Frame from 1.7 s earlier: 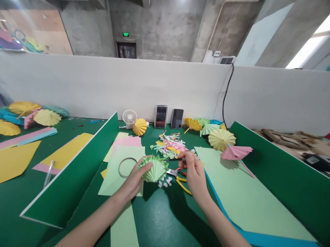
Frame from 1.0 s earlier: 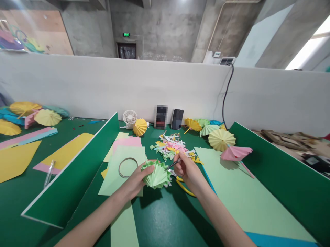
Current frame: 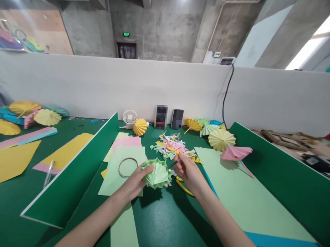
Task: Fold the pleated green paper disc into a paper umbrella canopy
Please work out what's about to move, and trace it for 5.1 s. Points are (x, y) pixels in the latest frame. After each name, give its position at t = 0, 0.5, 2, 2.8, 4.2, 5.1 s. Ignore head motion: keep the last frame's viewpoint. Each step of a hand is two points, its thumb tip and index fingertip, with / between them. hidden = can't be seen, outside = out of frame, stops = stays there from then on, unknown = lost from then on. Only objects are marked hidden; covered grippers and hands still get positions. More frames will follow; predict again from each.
pleated green paper disc: (156, 174) (156, 173) (156, 179) (157, 181) (161, 179) (156, 172)
black pen with clear end: (175, 163) (182, 153) (166, 193) (167, 197) (174, 175) (173, 173)
left hand: (154, 164)/(158, 160) (153, 163)/(156, 159) (158, 169)/(162, 167) (160, 171)/(163, 169) (161, 173)/(160, 166) (158, 168)/(154, 160)
right hand: (179, 151)/(176, 160) (189, 152)/(182, 157) (170, 181)/(162, 178) (169, 186)/(162, 184) (178, 175)/(170, 169) (172, 172)/(167, 173)

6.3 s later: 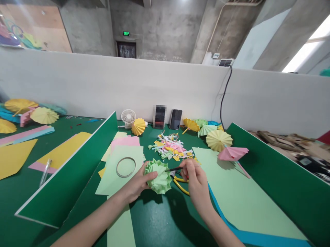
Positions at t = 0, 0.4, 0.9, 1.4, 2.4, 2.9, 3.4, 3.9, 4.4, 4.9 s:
black pen with clear end: (180, 168) (181, 168) (183, 167) (184, 167) (182, 166) (191, 165) (182, 168) (180, 169) stops
right hand: (188, 161)/(180, 169) (188, 158)/(181, 167) (192, 155)/(186, 165) (189, 155)/(186, 165) (186, 156)/(182, 164) (201, 155)/(193, 163) (190, 158)/(183, 166) (188, 159)/(180, 168) stops

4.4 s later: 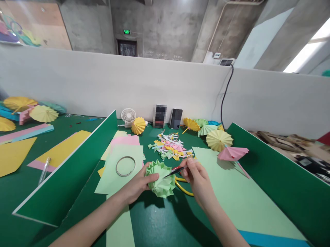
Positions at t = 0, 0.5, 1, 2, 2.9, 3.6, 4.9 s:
pleated green paper disc: (161, 179) (161, 180) (162, 181) (159, 177) (159, 174) (156, 171) (154, 172)
black pen with clear end: (180, 169) (181, 170) (180, 170) (173, 183) (181, 181) (173, 168) (176, 166)
left hand: (159, 173)/(158, 164) (159, 174)/(159, 164) (160, 175)/(159, 165) (158, 170)/(158, 163) (157, 168)/(155, 159) (157, 167)/(149, 159) (152, 165)/(149, 156)
right hand: (189, 157)/(182, 167) (188, 157)/(181, 167) (186, 157)/(180, 168) (175, 176)/(166, 177) (177, 172)/(171, 172) (175, 166)/(171, 168) (183, 162)/(180, 164)

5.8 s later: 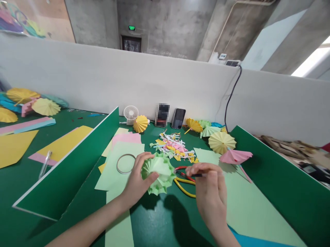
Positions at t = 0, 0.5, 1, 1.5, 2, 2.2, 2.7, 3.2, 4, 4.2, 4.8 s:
pleated green paper disc: (159, 174) (161, 178) (160, 179) (161, 180) (160, 183) (160, 183) (160, 184) (160, 181) (162, 169) (162, 171) (163, 179)
black pen with clear end: (196, 176) (179, 201) (181, 198) (178, 197) (175, 195) (173, 196) (174, 202) (176, 192) (185, 181) (182, 182) (182, 186)
left hand: (158, 171)/(154, 157) (163, 178)/(159, 162) (164, 180)/(159, 163) (167, 185)/(161, 165) (167, 191)/(163, 168) (166, 188)/(163, 168) (168, 196)/(164, 170) (165, 189)/(161, 166) (151, 164)/(151, 152) (158, 165)/(156, 153) (163, 176)/(162, 163)
right hand: (214, 170)/(202, 171) (172, 182)/(165, 181) (170, 182)/(165, 183) (172, 183)/(164, 180) (176, 185)/(166, 188) (177, 185)/(165, 184) (169, 188)/(163, 189) (176, 183)/(167, 183) (174, 169)/(169, 162) (174, 170)/(168, 160) (171, 173)/(166, 162)

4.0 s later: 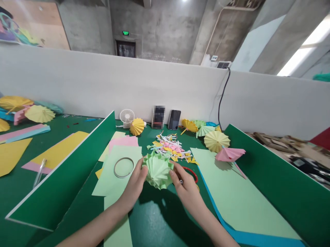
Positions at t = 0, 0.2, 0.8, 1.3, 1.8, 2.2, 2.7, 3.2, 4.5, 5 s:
pleated green paper disc: (158, 170) (158, 172) (160, 180) (154, 169) (155, 169) (158, 173) (159, 175) (157, 170) (158, 173) (157, 175)
black pen with clear end: (180, 180) (178, 182) (178, 186) (186, 168) (176, 168) (181, 168) (184, 167) (186, 169) (187, 163) (168, 184)
left hand: (147, 166)/(147, 154) (154, 167)/(152, 155) (160, 178)/(158, 164) (151, 165)/(147, 157) (153, 166)/(149, 158) (156, 168)/(151, 157) (155, 168)/(153, 158) (152, 165)/(149, 154) (152, 166)/(152, 157) (155, 167)/(155, 160)
right hand: (170, 170)/(165, 163) (170, 170)/(165, 161) (167, 174)/(162, 164) (197, 163)/(186, 167) (177, 167)/(171, 169) (185, 159)/(178, 167) (188, 158)/(181, 166) (192, 166)/(182, 169) (185, 164)/(180, 166) (173, 178)/(163, 177)

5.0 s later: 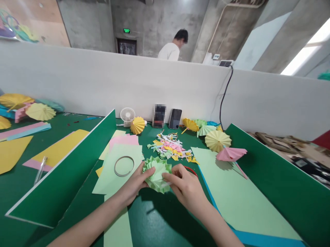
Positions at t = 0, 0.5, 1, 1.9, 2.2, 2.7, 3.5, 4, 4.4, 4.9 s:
pleated green paper disc: (158, 174) (158, 173) (156, 170) (157, 167) (157, 169) (161, 167) (159, 166) (157, 174) (158, 177) (158, 184)
black pen with clear end: (169, 183) (177, 180) (171, 178) (173, 178) (169, 190) (174, 193) (185, 165) (177, 172) (178, 173) (174, 181)
left hand: (156, 166)/(156, 159) (156, 166)/(152, 159) (151, 163)/(149, 157) (154, 169)/(148, 152) (156, 171)/(150, 153) (158, 174)/(158, 159) (155, 171)/(149, 153) (161, 184)/(152, 155) (144, 162)/(156, 156) (156, 169)/(165, 170)
right hand: (174, 177)/(164, 176) (174, 172)/(167, 170) (163, 178)/(164, 158) (164, 174)/(167, 161) (165, 177)/(161, 167) (170, 174)/(165, 168) (176, 161)/(172, 161) (168, 166)/(158, 163) (167, 168)/(158, 163) (162, 173)/(155, 168)

